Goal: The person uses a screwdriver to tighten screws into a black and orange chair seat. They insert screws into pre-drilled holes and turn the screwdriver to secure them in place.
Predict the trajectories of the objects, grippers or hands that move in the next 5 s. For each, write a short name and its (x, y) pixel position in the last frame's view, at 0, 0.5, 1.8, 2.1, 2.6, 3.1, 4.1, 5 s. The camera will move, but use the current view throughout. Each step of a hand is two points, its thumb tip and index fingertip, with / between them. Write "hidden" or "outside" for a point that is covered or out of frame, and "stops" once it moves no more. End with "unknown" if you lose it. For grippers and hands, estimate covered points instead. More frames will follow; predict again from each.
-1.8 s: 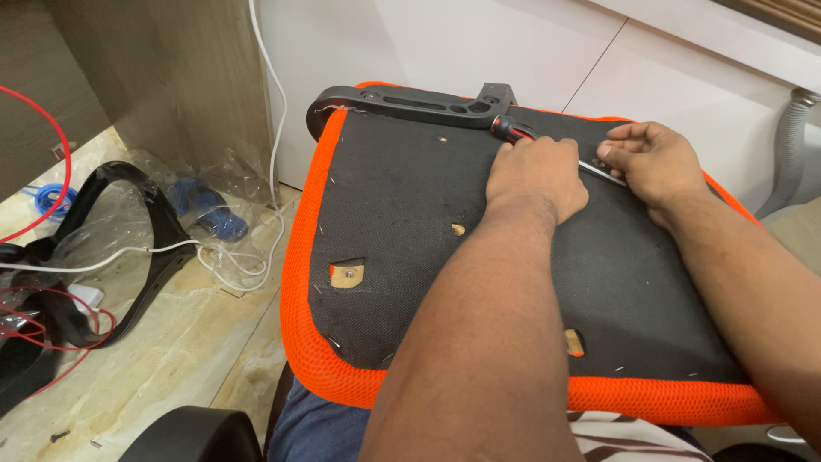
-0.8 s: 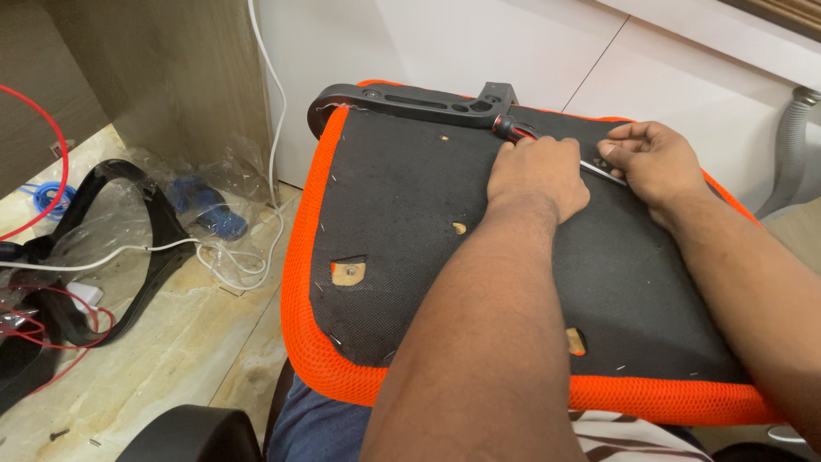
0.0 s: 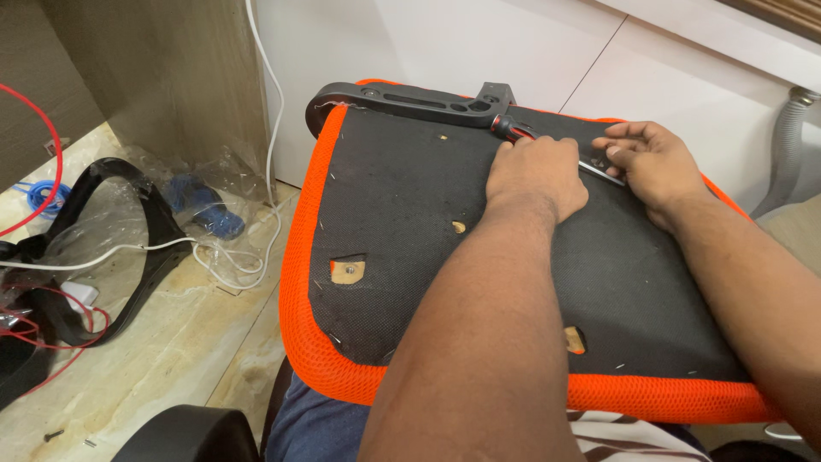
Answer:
small black screw: (600, 162) (600, 163) (611, 145) (611, 145) (611, 147) (613, 143) (613, 141) (627, 142)
right hand: (608, 148)/(606, 133) (606, 152)/(615, 141) (606, 157)/(611, 136) (600, 155)/(613, 137) (601, 163)/(607, 138) (601, 160)/(615, 141) (604, 155)/(612, 138) (608, 151)/(612, 145)

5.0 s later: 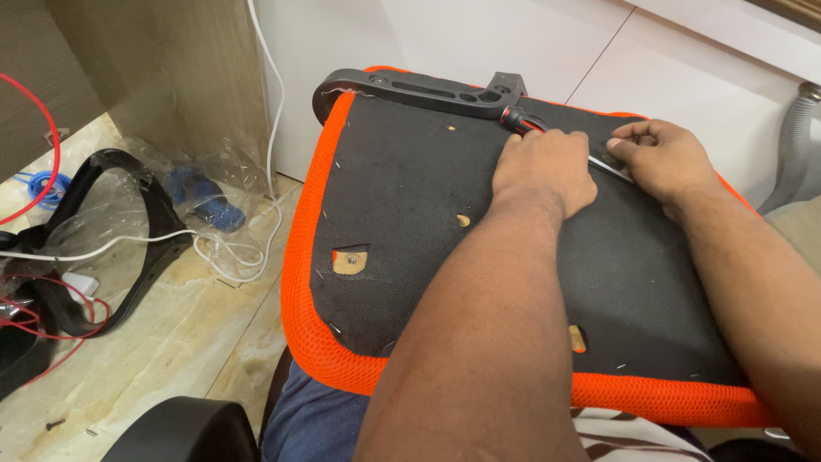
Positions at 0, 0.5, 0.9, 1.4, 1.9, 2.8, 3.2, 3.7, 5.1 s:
red and black screwdriver: (590, 158) (578, 153) (579, 171) (589, 186) (579, 173) stops
small black screw: (634, 139) (613, 144) (595, 149) (600, 147) (591, 151) (584, 158) (585, 158) (586, 159) (585, 152)
left hand: (572, 176)/(570, 167) (563, 181)/(549, 152) (563, 183)/(557, 161) (585, 158)/(565, 172) (562, 195)/(563, 173) (559, 186)/(556, 177) (560, 184)/(558, 167) (572, 175)/(555, 164) (577, 165)/(564, 149)
right hand: (614, 148)/(618, 142) (608, 160)/(620, 143) (608, 137)/(608, 127) (591, 148)/(582, 140) (609, 141)/(593, 130) (598, 145)/(594, 145) (600, 144)/(601, 142) (602, 145)/(603, 146) (604, 140)/(605, 147)

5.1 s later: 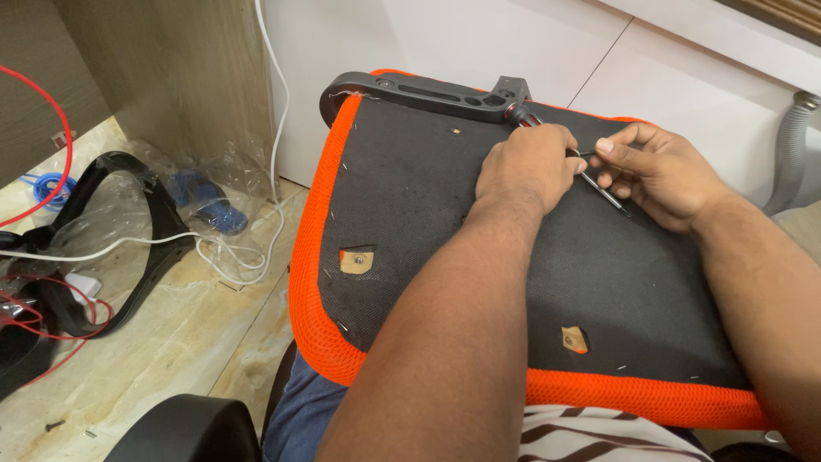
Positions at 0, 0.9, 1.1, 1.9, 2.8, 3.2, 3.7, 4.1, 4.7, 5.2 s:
small black screw: (586, 154) (581, 148) (582, 149) (575, 148) (584, 155) (587, 158) (615, 152) (583, 156) stops
left hand: (578, 166)/(565, 150) (566, 157)/(567, 139) (573, 159)/(569, 140) (580, 154)/(571, 140) (585, 146)/(572, 153) (582, 143)/(572, 158) (568, 182)/(555, 175) (580, 196)/(558, 184) (578, 189)/(559, 194) (568, 148)/(560, 152)
right hand: (605, 142)/(606, 149) (601, 145)/(595, 148) (602, 144)/(595, 149) (601, 151)/(594, 145) (598, 153)/(583, 142) (593, 162)/(580, 148) (623, 133)/(620, 141) (600, 162)/(596, 158) (595, 174)/(588, 161) (574, 182)/(568, 171)

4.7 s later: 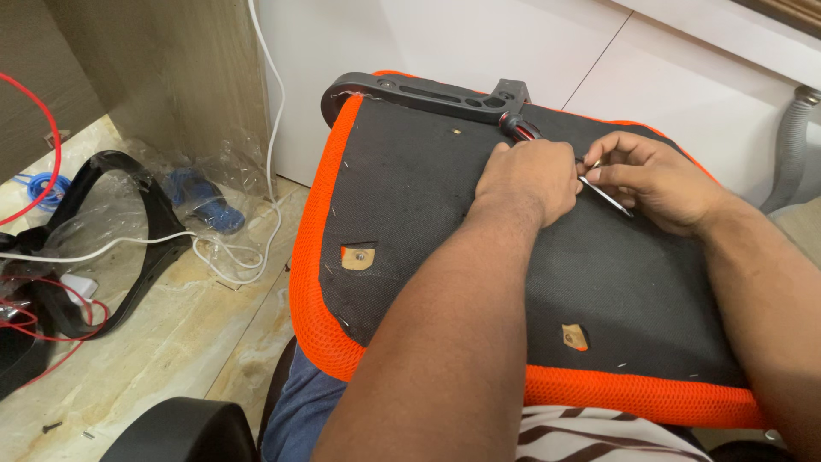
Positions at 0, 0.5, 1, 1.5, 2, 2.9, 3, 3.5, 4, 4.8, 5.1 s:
left hand: (576, 189)/(558, 194) (567, 149)/(558, 152) (559, 146)/(554, 146) (557, 150)/(561, 140) (562, 152)/(568, 149) (568, 158)/(565, 150) (571, 154)/(565, 147) (571, 153)/(568, 144) (575, 154)/(568, 148) stops
right hand: (593, 174)/(586, 162) (572, 182)/(566, 172) (590, 158)/(585, 156) (596, 157)/(595, 154) (596, 158)/(594, 156) (596, 151)/(593, 158) (598, 144)/(593, 162) (593, 155)/(580, 163) (599, 148)/(581, 158) (592, 148)/(578, 164) (589, 159)/(579, 157)

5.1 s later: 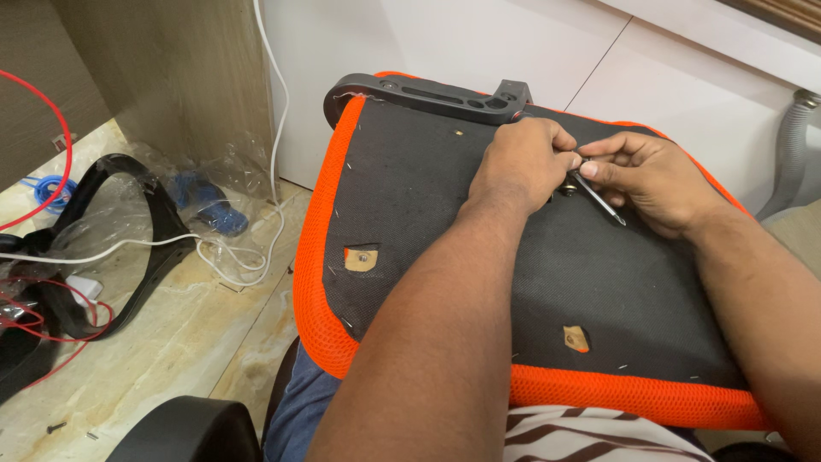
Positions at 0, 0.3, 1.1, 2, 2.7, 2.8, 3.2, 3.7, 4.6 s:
small metal washer: hidden hidden hidden (574, 142) (582, 144) (581, 147) (577, 157) (577, 159) hidden
left hand: (576, 159)/(568, 152) (579, 164)/(572, 161) (579, 157)/(574, 152) (576, 149)/(566, 121) (575, 140)/(562, 156) (574, 142)/(562, 156) (571, 147)/(564, 158) (570, 152)/(564, 161) (576, 153)/(574, 145)
right hand: (591, 160)/(580, 158) (593, 150)/(575, 159) (592, 152)/(582, 169) (593, 146)/(585, 163) (591, 157)/(586, 155) (588, 157)/(583, 155) (586, 161)/(577, 152) (589, 159)/(581, 140) (595, 145)/(582, 156)

